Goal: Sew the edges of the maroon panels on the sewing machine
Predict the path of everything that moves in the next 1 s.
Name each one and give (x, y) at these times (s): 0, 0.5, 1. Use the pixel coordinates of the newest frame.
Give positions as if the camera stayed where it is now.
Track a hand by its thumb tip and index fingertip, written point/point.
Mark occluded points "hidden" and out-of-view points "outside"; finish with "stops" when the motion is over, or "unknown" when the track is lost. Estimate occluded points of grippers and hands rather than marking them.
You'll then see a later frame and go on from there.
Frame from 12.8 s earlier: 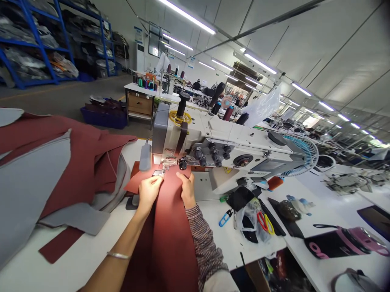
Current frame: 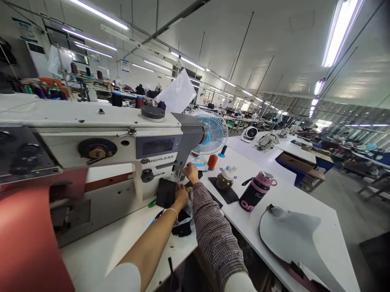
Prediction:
right hand: (182, 169)/(186, 167) (175, 173)/(179, 168) (177, 208)/(178, 208)

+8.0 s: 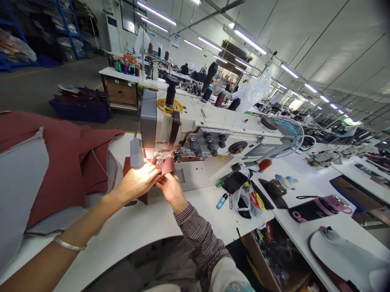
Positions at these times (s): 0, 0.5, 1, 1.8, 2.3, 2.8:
maroon panel with grey backing: (155, 172) (155, 169) (152, 167) (138, 166) (134, 167) (129, 173)
maroon panel with grey backing: (21, 188) (21, 188) (21, 188) (21, 188) (13, 241) (158, 238)
left hand: (158, 174)/(160, 173) (147, 173)/(161, 170) (151, 170)/(156, 167) (125, 157)/(129, 153) (34, 167)/(34, 168) (163, 207)/(168, 203)
right hand: (162, 171)/(160, 169) (175, 163)/(173, 162) (175, 165)/(175, 164) (175, 162)/(176, 161) (177, 162)/(176, 162) (202, 181)/(196, 182)

